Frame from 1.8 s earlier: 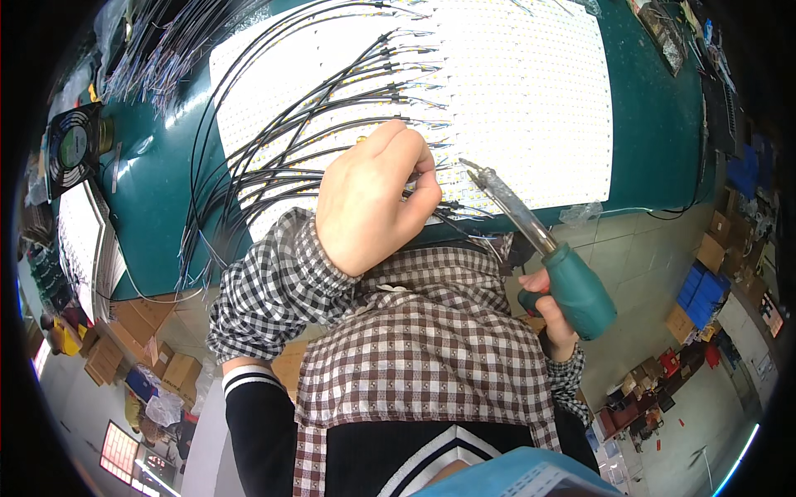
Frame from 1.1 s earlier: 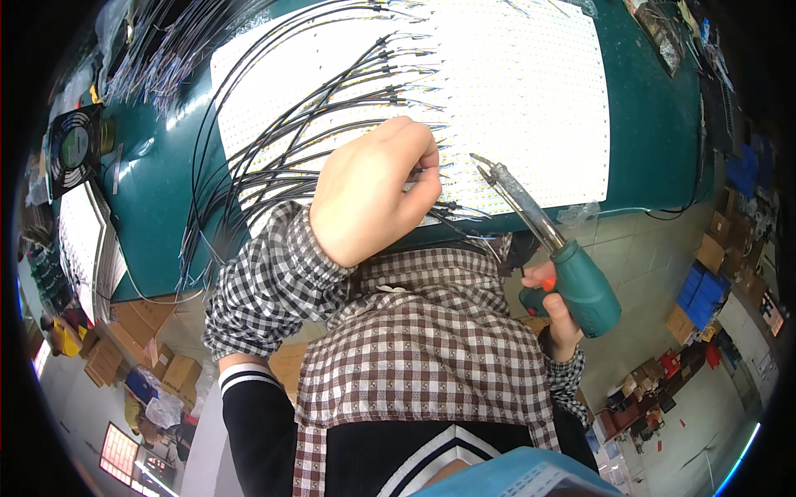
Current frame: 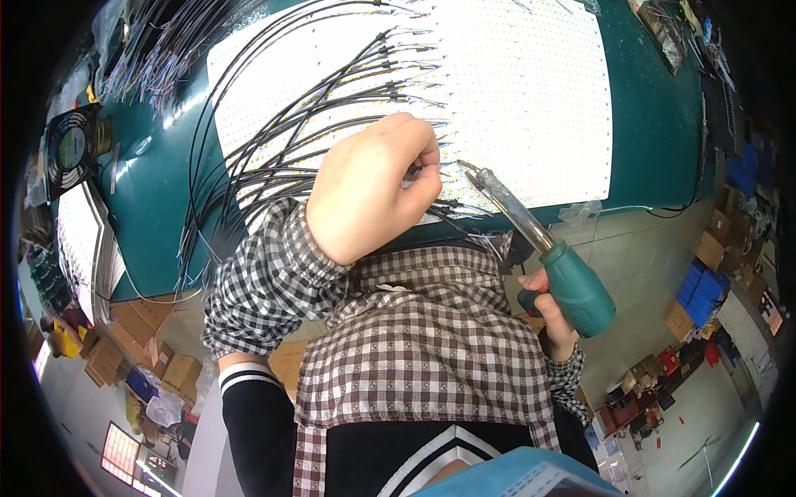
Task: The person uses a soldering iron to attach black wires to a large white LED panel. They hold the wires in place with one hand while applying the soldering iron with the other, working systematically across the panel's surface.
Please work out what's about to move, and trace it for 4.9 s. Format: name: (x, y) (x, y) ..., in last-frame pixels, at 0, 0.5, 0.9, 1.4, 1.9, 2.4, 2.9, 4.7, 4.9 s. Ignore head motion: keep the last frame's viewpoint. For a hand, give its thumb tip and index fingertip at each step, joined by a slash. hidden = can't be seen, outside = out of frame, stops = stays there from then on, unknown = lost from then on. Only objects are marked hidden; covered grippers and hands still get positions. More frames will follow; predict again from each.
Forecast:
green-handled soldering gun: (561, 262) (558, 262) (565, 262) (582, 250) (586, 254) (588, 253) (578, 259) (558, 260) (560, 260)
left hand: (425, 168)/(422, 160) (425, 169)/(422, 162) (426, 168)/(421, 162) (375, 178)/(377, 169) (384, 185)/(381, 178) (427, 189)/(421, 182) (423, 175)/(420, 170) (423, 165)/(420, 160) (423, 166)/(420, 160)
right hand: (522, 299)/(543, 250) (519, 298)/(541, 251) (525, 298)/(546, 251) (558, 286)/(551, 249) (559, 289)/(557, 242) (560, 289)/(558, 243) (544, 294)/(551, 252) (519, 297)/(535, 257) (519, 297)/(535, 258)

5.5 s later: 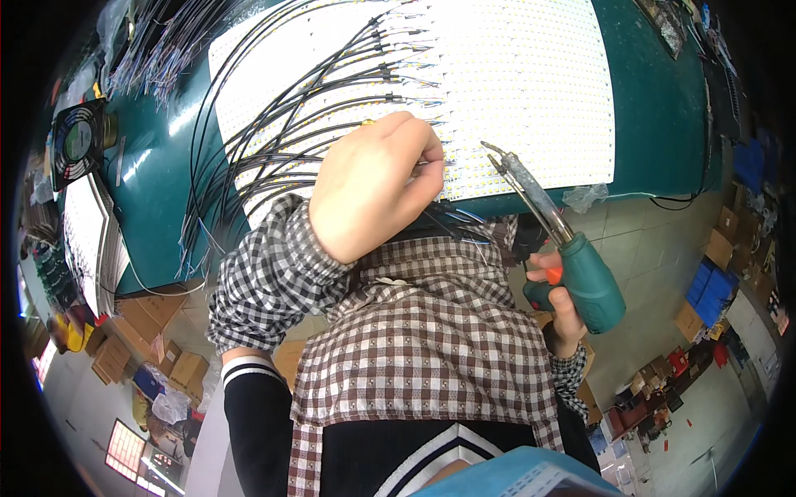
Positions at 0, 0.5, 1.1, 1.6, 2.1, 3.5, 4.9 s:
green-handled soldering gun: (577, 255) (566, 259) (562, 259) (569, 262) (579, 259) (580, 263) (557, 266)
right hand: (541, 291)/(555, 243) (528, 297)/(545, 255) (521, 298)/(542, 252) (524, 300)/(545, 254) (542, 295)/(551, 261) (542, 299)/(555, 258) (519, 302)/(543, 256)

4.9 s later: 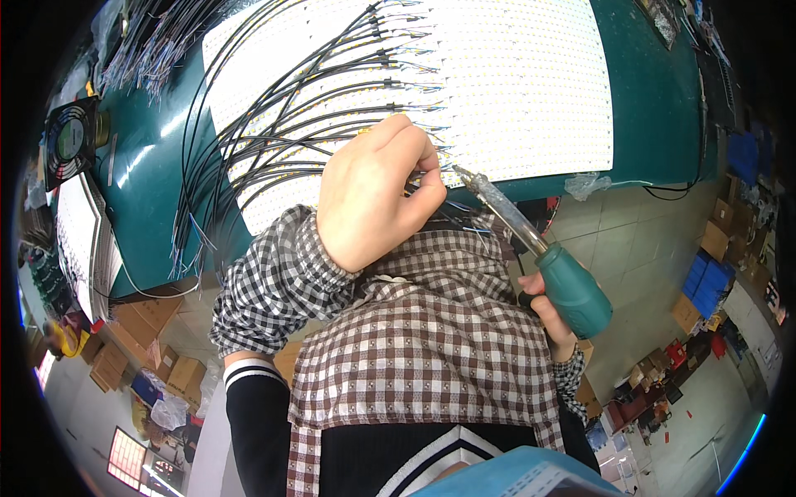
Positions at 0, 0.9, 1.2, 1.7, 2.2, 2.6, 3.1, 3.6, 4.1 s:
green-handled soldering gun: (556, 265) (571, 266) (565, 266) (562, 266) (558, 265) (564, 265) (577, 263) (590, 258) (582, 258)
right hand: (518, 302)/(541, 255) (530, 303)/(542, 264) (525, 303)/(539, 266) (522, 303)/(541, 259) (518, 301)/(542, 254) (521, 302)/(543, 256) (540, 300)/(550, 265) (567, 295)/(552, 260) (556, 297)/(551, 243)

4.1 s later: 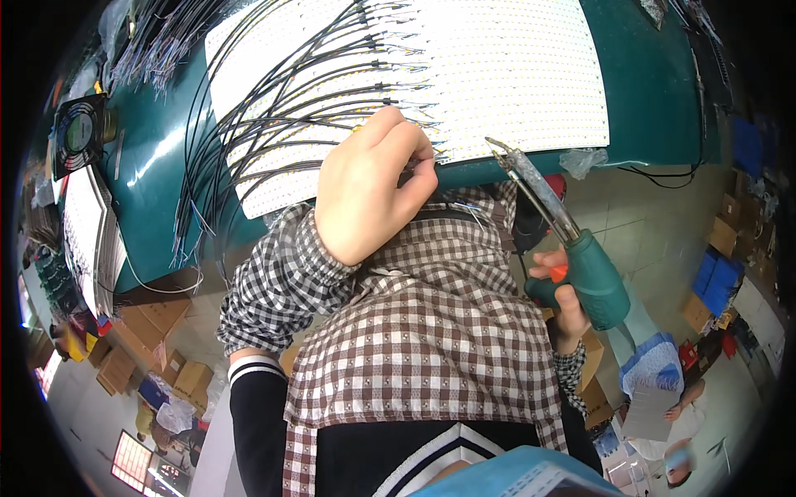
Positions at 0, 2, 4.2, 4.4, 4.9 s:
green-handled soldering gun: (585, 251) (553, 256) (556, 253) stops
right hand: (558, 291)/(553, 238) (516, 293)/(536, 249) (516, 292)/(537, 248) (515, 292)/(537, 246) (521, 291)/(535, 254)

